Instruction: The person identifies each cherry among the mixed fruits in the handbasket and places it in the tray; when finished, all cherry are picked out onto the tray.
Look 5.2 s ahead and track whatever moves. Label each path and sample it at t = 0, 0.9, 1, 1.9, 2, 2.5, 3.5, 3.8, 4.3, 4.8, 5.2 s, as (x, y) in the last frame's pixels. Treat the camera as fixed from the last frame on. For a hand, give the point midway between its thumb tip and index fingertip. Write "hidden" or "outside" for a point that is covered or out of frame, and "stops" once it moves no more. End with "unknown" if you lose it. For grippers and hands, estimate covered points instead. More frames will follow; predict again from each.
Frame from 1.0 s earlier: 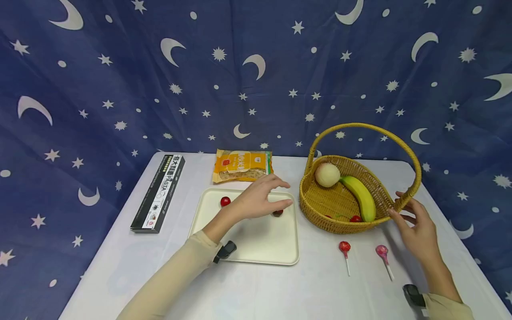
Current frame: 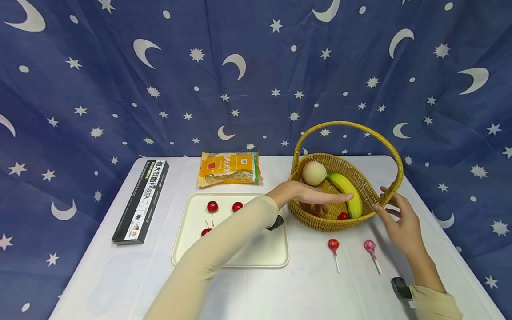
red cherry: hidden (322, 208) (322, 204) (310, 196) (308, 197) (303, 201) (265, 209) (252, 213) (235, 218) (236, 226) (235, 230)
left hand: (343, 200) (339, 208) (333, 207) (319, 201) (318, 202) (313, 205) (277, 213) (262, 217) (245, 222) (245, 230) (243, 235)

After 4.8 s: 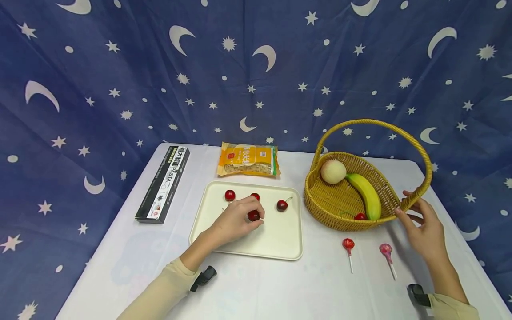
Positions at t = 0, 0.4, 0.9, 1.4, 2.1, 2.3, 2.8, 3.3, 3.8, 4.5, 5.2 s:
red cherry: (254, 215) (252, 219) (251, 223) (250, 224) hidden hidden hidden (248, 224) stops
left hand: (261, 221) (259, 226) (258, 228) (259, 225) (274, 216) (285, 214) (315, 210) (343, 213) (363, 214) (376, 214) (384, 205)

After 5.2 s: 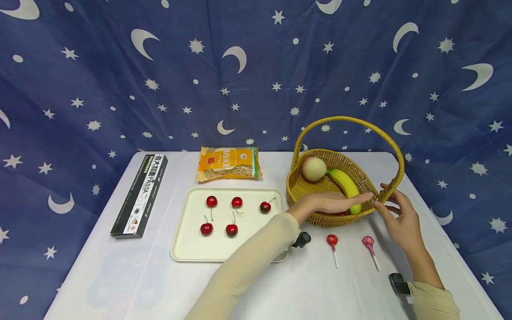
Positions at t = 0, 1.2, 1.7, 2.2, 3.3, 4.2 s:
red cherry: hidden (337, 195) (336, 196) (330, 199) (287, 205) (268, 220)
left hand: (363, 199) (347, 200) (345, 202) (340, 205) (297, 209) (277, 225)

